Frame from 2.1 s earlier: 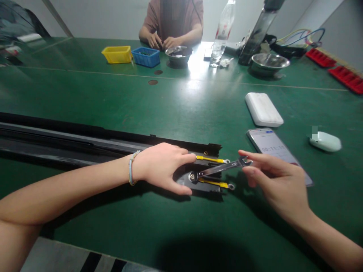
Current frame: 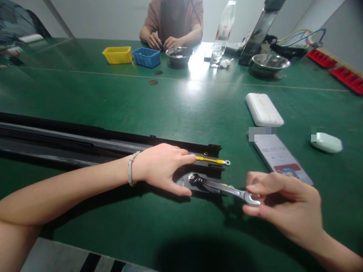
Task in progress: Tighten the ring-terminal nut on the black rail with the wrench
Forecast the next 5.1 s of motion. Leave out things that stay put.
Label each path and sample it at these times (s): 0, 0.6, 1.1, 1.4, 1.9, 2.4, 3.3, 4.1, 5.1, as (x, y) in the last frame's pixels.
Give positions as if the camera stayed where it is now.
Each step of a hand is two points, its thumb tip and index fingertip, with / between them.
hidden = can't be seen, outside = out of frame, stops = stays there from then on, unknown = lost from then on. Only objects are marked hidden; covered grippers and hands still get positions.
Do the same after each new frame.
silver combination wrench: (226, 190) (224, 184) (220, 178) (223, 182) (227, 190) (222, 180) (225, 191) (222, 182) (222, 182)
left hand: (191, 194)/(188, 168) (189, 197)/(188, 169) (187, 205)/(185, 175) (188, 201)/(187, 172) (191, 195)/(189, 168) (187, 203)/(187, 173) (190, 194)/(189, 167) (188, 203)/(187, 173) (187, 200)/(187, 171)
right hand: (237, 205)/(250, 198) (238, 193)/(245, 185) (239, 174)/(237, 165) (241, 186)/(245, 178) (241, 206)/(250, 198) (239, 182)/(241, 173) (238, 210)/(249, 201) (239, 182)/(243, 176) (237, 185)/(242, 178)

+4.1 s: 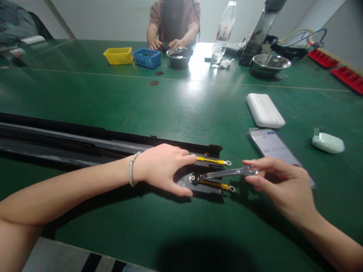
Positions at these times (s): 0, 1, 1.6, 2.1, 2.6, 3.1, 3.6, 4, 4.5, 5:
silver combination wrench: (224, 174) (224, 174) (224, 171) (228, 182) (225, 174) (221, 173) (228, 181) (227, 180) (226, 172) (226, 171)
left hand: (192, 195)/(190, 167) (192, 192)/(190, 165) (193, 196)/(192, 168) (195, 190)/(193, 164) (192, 195)/(191, 167) (190, 197)/(190, 168) (195, 188)/(193, 163) (194, 188)/(193, 163) (197, 195)/(196, 168) (197, 196)/(194, 169)
right hand: (241, 173)/(244, 168) (239, 176)/(243, 170) (244, 171)/(241, 161) (248, 199)/(251, 187) (242, 175)/(241, 167) (242, 170)/(237, 162) (244, 197)/(249, 187) (244, 195)/(249, 185) (246, 169)/(240, 159) (246, 167)/(238, 159)

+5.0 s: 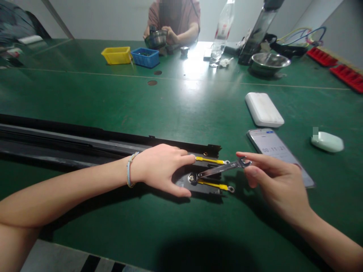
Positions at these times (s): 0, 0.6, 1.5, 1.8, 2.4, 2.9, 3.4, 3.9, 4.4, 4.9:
silver combination wrench: (220, 169) (225, 180) (221, 180) (219, 172) (220, 167) (225, 178) (223, 181) (218, 169) (220, 171) (224, 180)
left hand: (190, 195)/(189, 167) (192, 188)/(192, 162) (189, 186)/(187, 161) (186, 190)/(185, 163) (191, 196)/(189, 169) (192, 190)/(190, 164) (191, 187)/(190, 162) (188, 194)/(186, 167) (187, 193)/(188, 165) (191, 185)/(190, 160)
right hand: (240, 164)/(233, 156) (242, 195)/(248, 184) (237, 197)/(241, 184) (234, 177)/(235, 169) (239, 163)/(230, 151) (240, 186)/(243, 176) (240, 197)/(244, 184) (240, 164)/(231, 154) (239, 171)/(235, 162) (238, 199)/(245, 189)

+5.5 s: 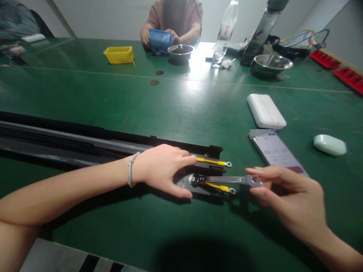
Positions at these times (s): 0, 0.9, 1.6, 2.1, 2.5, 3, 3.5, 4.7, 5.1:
silver combination wrench: (226, 180) (229, 184) (227, 184) (225, 175) (230, 182) (232, 193) (227, 176) (231, 192) (227, 182)
right hand: (244, 184)/(244, 176) (246, 192)/(250, 182) (245, 194)/(249, 186) (247, 171)/(239, 162) (249, 188)/(250, 179) (249, 215)/(257, 203) (249, 175)/(244, 167) (249, 217)/(256, 205) (246, 189)/(250, 182)

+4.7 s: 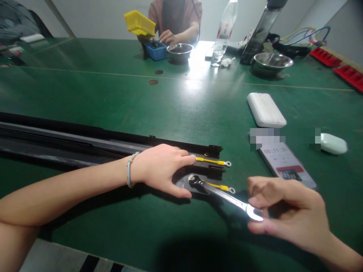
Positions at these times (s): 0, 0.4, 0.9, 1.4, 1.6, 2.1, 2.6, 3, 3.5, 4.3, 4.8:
silver combination wrench: (226, 197) (223, 186) (223, 180) (227, 192) (228, 198) (225, 186) (224, 180) (228, 193) (228, 198) (225, 180) (230, 190)
left hand: (191, 197)/(190, 168) (187, 202)/(187, 172) (190, 205)/(189, 174) (190, 199)/(189, 171) (193, 197)/(190, 169) (189, 201)/(188, 171) (191, 204)/(189, 173) (191, 200)/(189, 171) (193, 197)/(190, 169) (192, 206)/(190, 176) (194, 200)/(192, 172)
right hand: (245, 225)/(252, 212) (242, 193)/(247, 187) (244, 179)/(239, 170) (247, 210)/(252, 198) (249, 226)/(256, 213) (242, 191)/(247, 183) (244, 179)/(241, 171) (246, 206)/(252, 195) (247, 223)/(256, 212) (245, 178)/(244, 172) (251, 203)/(253, 193)

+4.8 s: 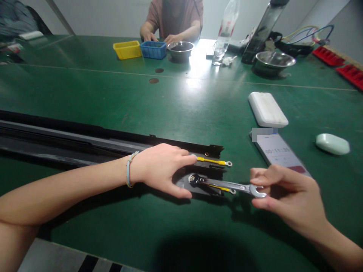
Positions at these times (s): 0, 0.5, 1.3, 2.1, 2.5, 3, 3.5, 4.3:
silver combination wrench: (228, 185) (228, 188) (227, 183) (225, 178) (229, 188) (228, 183) (226, 179) (229, 182)
right hand: (249, 198)/(253, 189) (250, 211)/(256, 199) (243, 193)/(251, 186) (244, 181)/(245, 172) (246, 209)/(257, 200) (246, 192)/(255, 189) (244, 184)/(253, 179) (247, 191)/(256, 182)

